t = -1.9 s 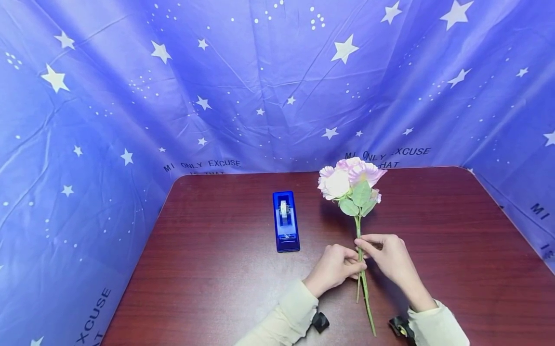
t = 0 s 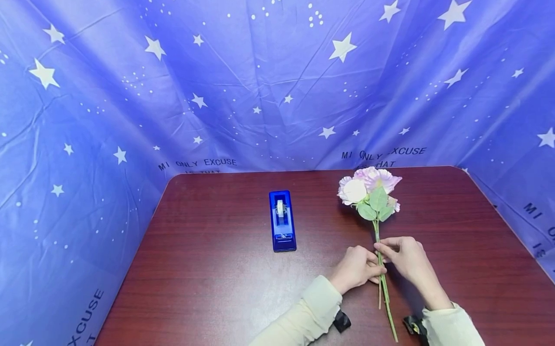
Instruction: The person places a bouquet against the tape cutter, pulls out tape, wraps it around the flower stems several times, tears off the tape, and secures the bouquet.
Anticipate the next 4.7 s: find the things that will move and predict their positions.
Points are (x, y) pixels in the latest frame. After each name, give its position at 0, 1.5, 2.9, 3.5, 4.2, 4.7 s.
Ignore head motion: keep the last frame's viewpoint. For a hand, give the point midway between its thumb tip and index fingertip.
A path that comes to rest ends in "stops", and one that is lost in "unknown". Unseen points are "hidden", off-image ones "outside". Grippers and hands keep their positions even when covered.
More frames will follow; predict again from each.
left hand: (395, 273) (398, 274) (385, 263) (371, 256) (356, 248) (345, 240)
right hand: (384, 247) (387, 249) (387, 246) (376, 244) (363, 238) (355, 237)

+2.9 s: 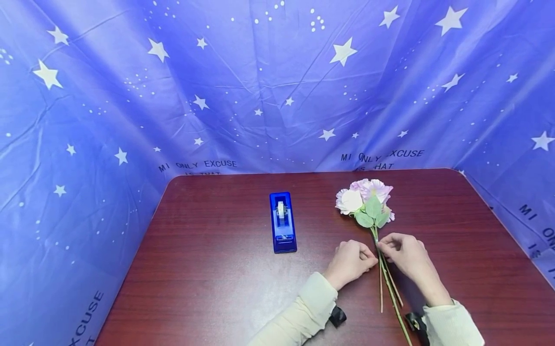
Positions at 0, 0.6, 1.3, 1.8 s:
left hand: (385, 263) (371, 256) (356, 248) (345, 241)
right hand: (386, 247) (376, 245) (363, 239) (355, 237)

